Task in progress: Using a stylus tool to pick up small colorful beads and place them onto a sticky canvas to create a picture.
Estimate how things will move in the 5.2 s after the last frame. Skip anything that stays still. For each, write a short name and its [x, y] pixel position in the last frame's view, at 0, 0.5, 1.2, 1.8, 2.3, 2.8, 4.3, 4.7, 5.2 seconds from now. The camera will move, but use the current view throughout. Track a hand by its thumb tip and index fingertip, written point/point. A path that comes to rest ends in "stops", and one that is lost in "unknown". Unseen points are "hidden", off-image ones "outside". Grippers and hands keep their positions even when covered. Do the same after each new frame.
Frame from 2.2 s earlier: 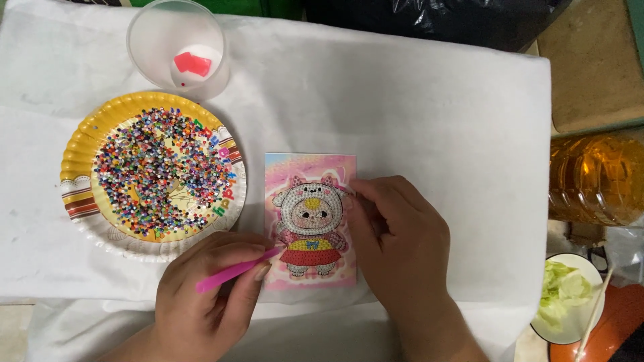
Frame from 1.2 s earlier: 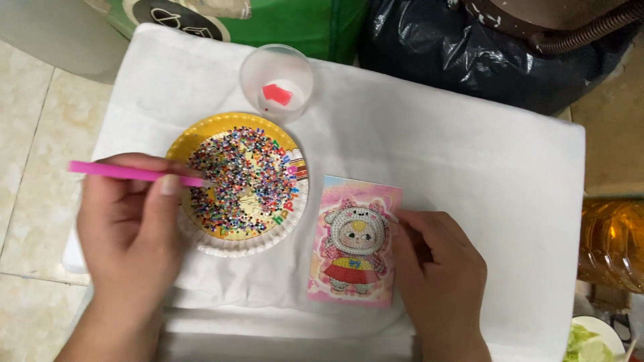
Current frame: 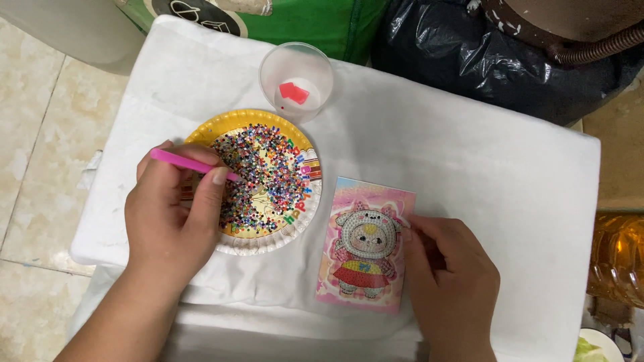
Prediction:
pink stylus pen: [196, 166] [197, 168] [318, 261] [320, 259] [318, 261] [319, 259] [205, 163] [202, 155] [271, 169]
left hand: [216, 173]/[213, 165] [215, 173]/[214, 169] [335, 267]/[335, 253] [337, 267]/[334, 252] [335, 267]/[335, 254] [336, 266]/[334, 252] [226, 175]/[224, 160] [226, 166]/[230, 158] [277, 186]/[283, 183]

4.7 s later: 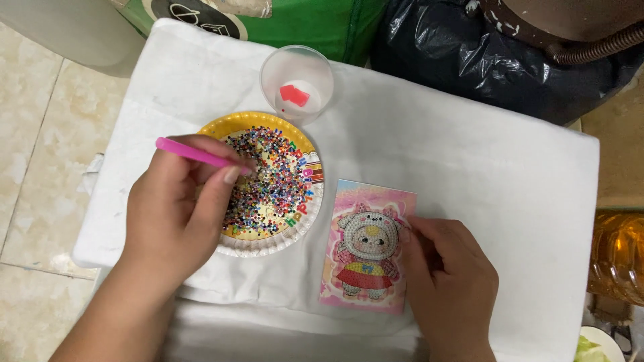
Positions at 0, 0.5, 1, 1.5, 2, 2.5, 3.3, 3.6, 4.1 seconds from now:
pink stylus pen: [205, 157] [273, 170] [243, 171] [237, 171] [211, 180] [234, 176] [282, 255] [279, 279] [281, 283]
left hand: [229, 168]/[232, 160] [279, 187]/[286, 184] [261, 184]/[263, 176] [253, 184]/[253, 176] [235, 189]/[238, 179] [250, 186]/[252, 177] [302, 270]/[301, 260] [305, 287]/[301, 275] [308, 292]/[303, 277]
right hand: [412, 235]/[406, 226] [410, 236]/[407, 226] [410, 238]/[406, 226] [412, 237]/[405, 226] [411, 237]/[408, 224] [411, 238]/[406, 225] [343, 288]/[338, 288] [340, 287]/[334, 282] [341, 286]/[332, 275]

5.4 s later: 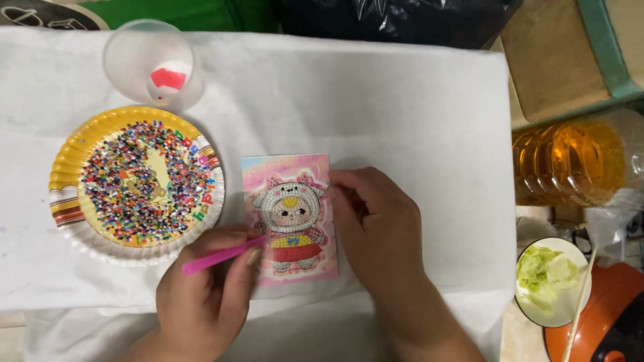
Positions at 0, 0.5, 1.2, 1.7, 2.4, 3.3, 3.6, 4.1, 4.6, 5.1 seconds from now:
pink stylus pen: [226, 254] [229, 246] [216, 252] outside outside [83, 187] [82, 188] [84, 191] [230, 257] [240, 248]
left hand: [250, 255]/[236, 236] [253, 247]/[238, 232] [243, 255]/[230, 237] [6, 199]/[0, 194] [27, 186]/[2, 174] [115, 189]/[112, 185] [115, 189]/[111, 185] [113, 189]/[115, 188] [254, 259]/[251, 242] [261, 248]/[258, 234]

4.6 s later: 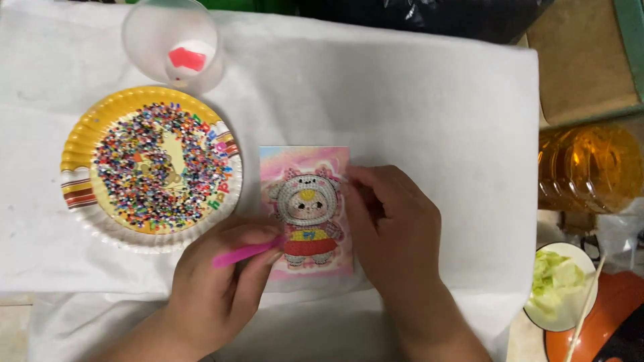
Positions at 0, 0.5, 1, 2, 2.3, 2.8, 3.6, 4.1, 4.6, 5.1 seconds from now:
pink stylus pen: [249, 251] [259, 242] [243, 249] [90, 172] [95, 170] [132, 217] [255, 237] [144, 269] [74, 179] [88, 176]
left hand: [273, 254]/[270, 236] [280, 244]/[278, 228] [268, 246]/[272, 232] [120, 176]/[110, 168] [125, 175]/[117, 168] [171, 219]/[155, 211] [279, 240]/[273, 228] [199, 254]/[167, 245] [114, 184]/[88, 169] [120, 180]/[107, 170]

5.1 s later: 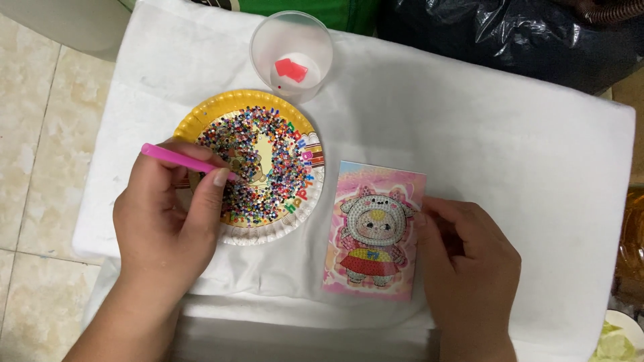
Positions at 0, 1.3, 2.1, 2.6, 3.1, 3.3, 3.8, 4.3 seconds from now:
pink stylus pen: [192, 163] [176, 172] [192, 181] [197, 179] [165, 173] [167, 169] [174, 152] [183, 155]
left hand: [216, 171]/[208, 160] [205, 178]/[194, 169] [217, 192]/[204, 179] [211, 186]/[209, 173] [194, 182]/[177, 165] [201, 173]/[182, 164] [196, 157]/[189, 148] [204, 161]/[196, 151]

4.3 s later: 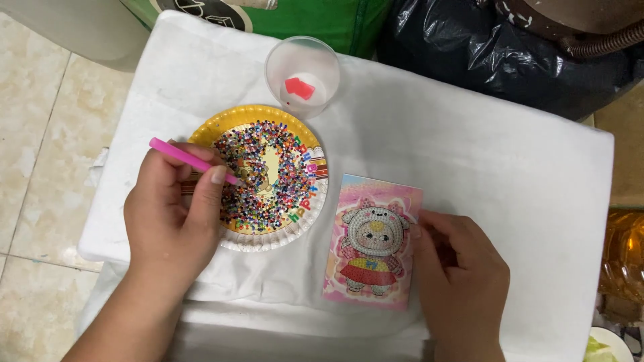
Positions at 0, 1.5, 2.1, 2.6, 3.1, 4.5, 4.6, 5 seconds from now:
pink stylus pen: [196, 163] [277, 170] [258, 155] [275, 166] [259, 159] [330, 253] stops
left hand: [215, 169]/[209, 159] [283, 174]/[294, 168] [276, 163]/[281, 156] [289, 175]/[290, 169] [275, 172]/[278, 165] [350, 260]/[342, 244] stops

